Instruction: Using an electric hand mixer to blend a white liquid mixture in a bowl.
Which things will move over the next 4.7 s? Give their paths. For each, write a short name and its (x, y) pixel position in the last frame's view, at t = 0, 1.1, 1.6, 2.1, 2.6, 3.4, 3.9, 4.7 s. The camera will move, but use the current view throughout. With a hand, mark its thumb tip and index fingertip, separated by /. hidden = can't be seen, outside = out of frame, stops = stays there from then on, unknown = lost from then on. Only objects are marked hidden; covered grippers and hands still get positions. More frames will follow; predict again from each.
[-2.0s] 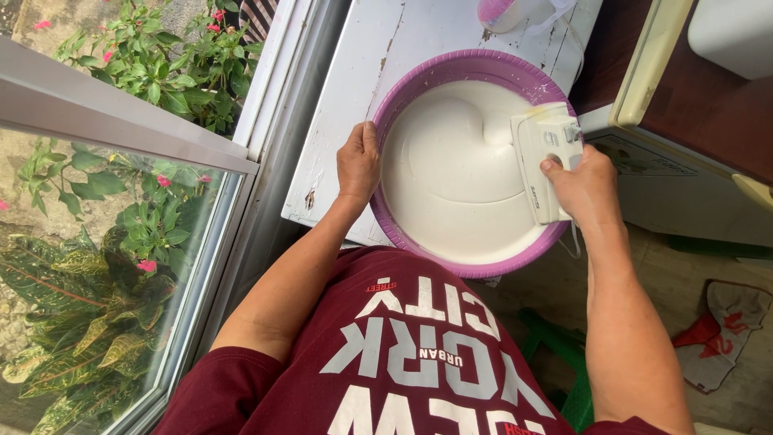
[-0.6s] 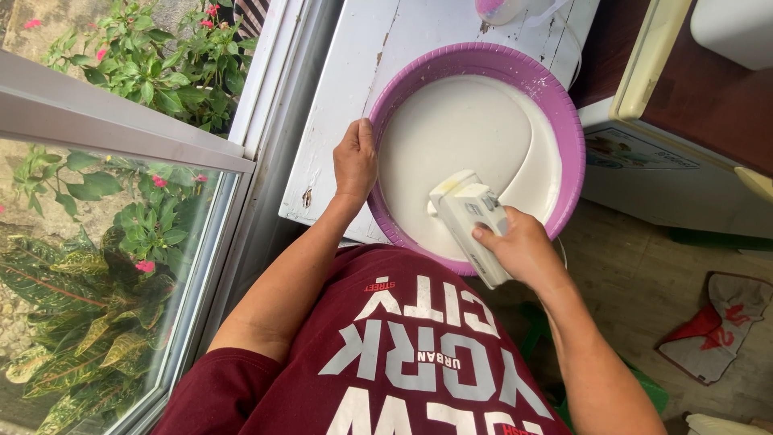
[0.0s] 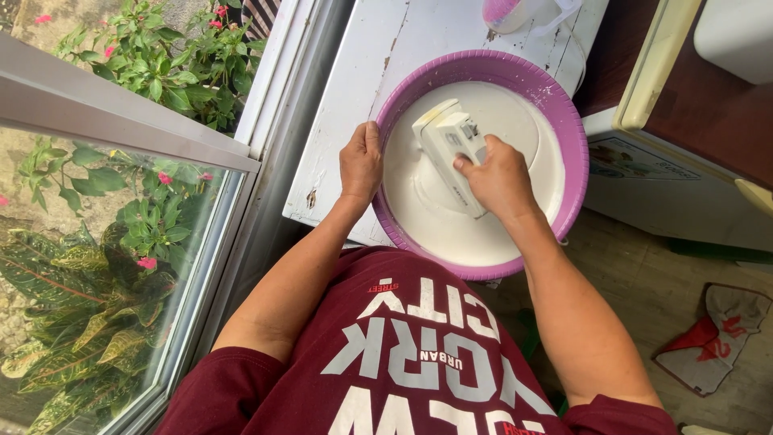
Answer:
white electric hand mixer: (457, 156) (546, 211) (489, 213) (485, 152) (512, 144) (544, 199) (542, 231) (555, 210)
right hand: (457, 162)/(476, 161) (545, 214)/(558, 208) (488, 221)/(500, 210) (482, 160)/(500, 159) (509, 147)/(526, 143) (541, 199)/(556, 194) (537, 231)/(550, 224) (557, 210)/(567, 207)

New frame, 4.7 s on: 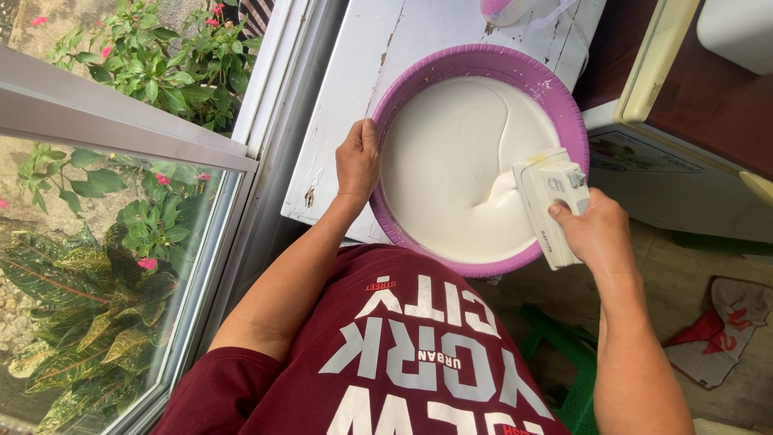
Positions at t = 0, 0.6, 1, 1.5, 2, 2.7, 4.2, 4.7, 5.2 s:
white electric hand mixer: (554, 207) (545, 227) (512, 244) (466, 224) (446, 165) (478, 127) (553, 203) (516, 232) (464, 216)
right hand: (557, 206)/(567, 203) (548, 226)/(549, 219) (510, 252)/(521, 240) (464, 232)/(475, 221) (445, 170)/(460, 163) (477, 128)/(495, 124) (554, 201)/(561, 196) (512, 239)/(526, 228) (464, 225)/(477, 215)

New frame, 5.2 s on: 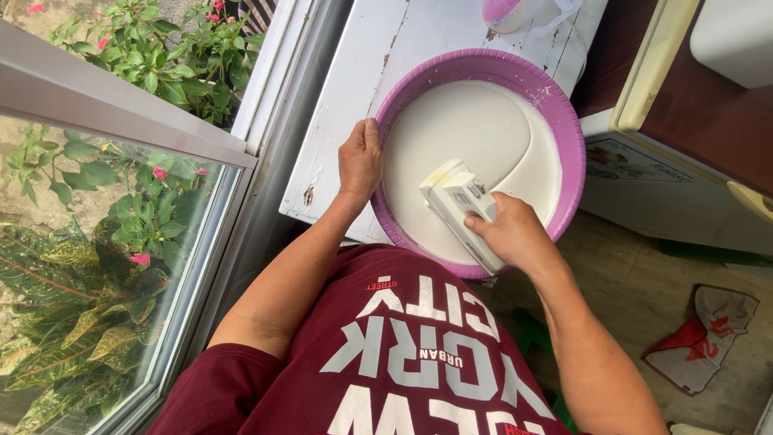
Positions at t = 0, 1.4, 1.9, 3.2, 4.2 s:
white electric hand mixer: (465, 216) (499, 131) (535, 149) (527, 240) (447, 184)
right hand: (466, 225)/(478, 216) (496, 134)/(515, 131) (532, 150)/(550, 146) (521, 245)/(536, 237) (447, 188)/(462, 184)

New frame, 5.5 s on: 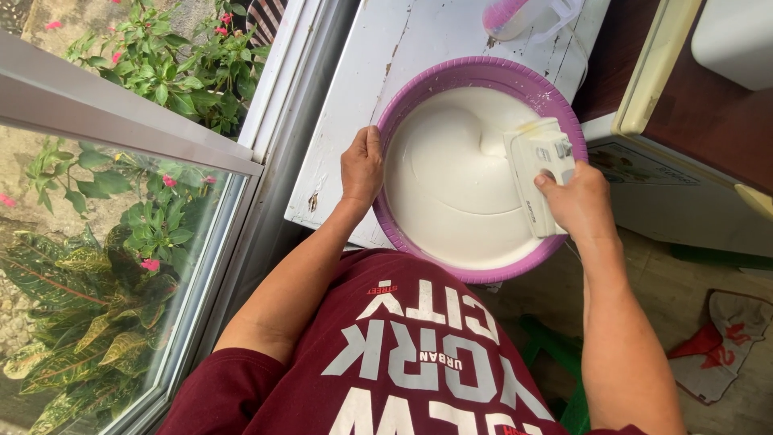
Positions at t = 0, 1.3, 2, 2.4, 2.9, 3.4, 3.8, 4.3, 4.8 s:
white electric hand mixer: (541, 176) (464, 219) (463, 148) (493, 134) (528, 142) (550, 174) (557, 207) (539, 243) (496, 246)
right hand: (540, 178)/(558, 177) (463, 228)/(476, 223) (462, 151)/(481, 148) (493, 134)/(508, 128) (528, 141)/(544, 137) (552, 175)/(568, 170) (559, 207)/(569, 207) (541, 240)/(547, 236) (492, 250)/(505, 245)

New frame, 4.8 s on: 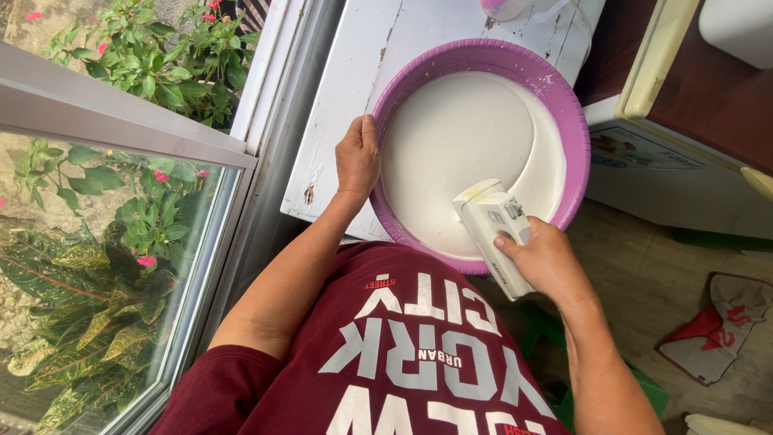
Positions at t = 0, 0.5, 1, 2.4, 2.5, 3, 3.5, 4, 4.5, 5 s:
white electric hand mixer: (498, 237) (484, 178) (465, 140) (548, 213) (548, 200) (541, 149) (503, 129) (464, 147) (460, 193) (497, 231)
right hand: (494, 241)/(506, 236) (480, 180)/(499, 179) (463, 144)/(476, 141) (547, 211)/(562, 214) (548, 199)/(563, 202) (540, 144)/(553, 147) (498, 126)/(509, 127) (462, 151)/(475, 146) (461, 203)/(472, 192) (496, 238)/(506, 229)

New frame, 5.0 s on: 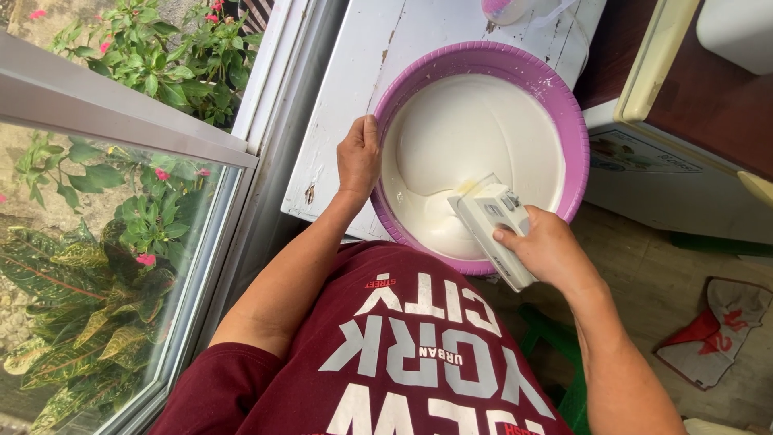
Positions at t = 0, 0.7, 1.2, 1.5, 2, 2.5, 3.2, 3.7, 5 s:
white electric hand mixer: (496, 231) (538, 213) (549, 159) (535, 136) (488, 140) (459, 165) (493, 239) (535, 244) (532, 137)
right hand: (495, 238)/(505, 229) (535, 213)/(551, 211) (548, 154)/(558, 164) (531, 128)/(541, 137) (489, 144)/(500, 141) (464, 177)/(472, 167) (489, 247)/(501, 239) (530, 248)/(545, 238) (533, 134)/(544, 136)

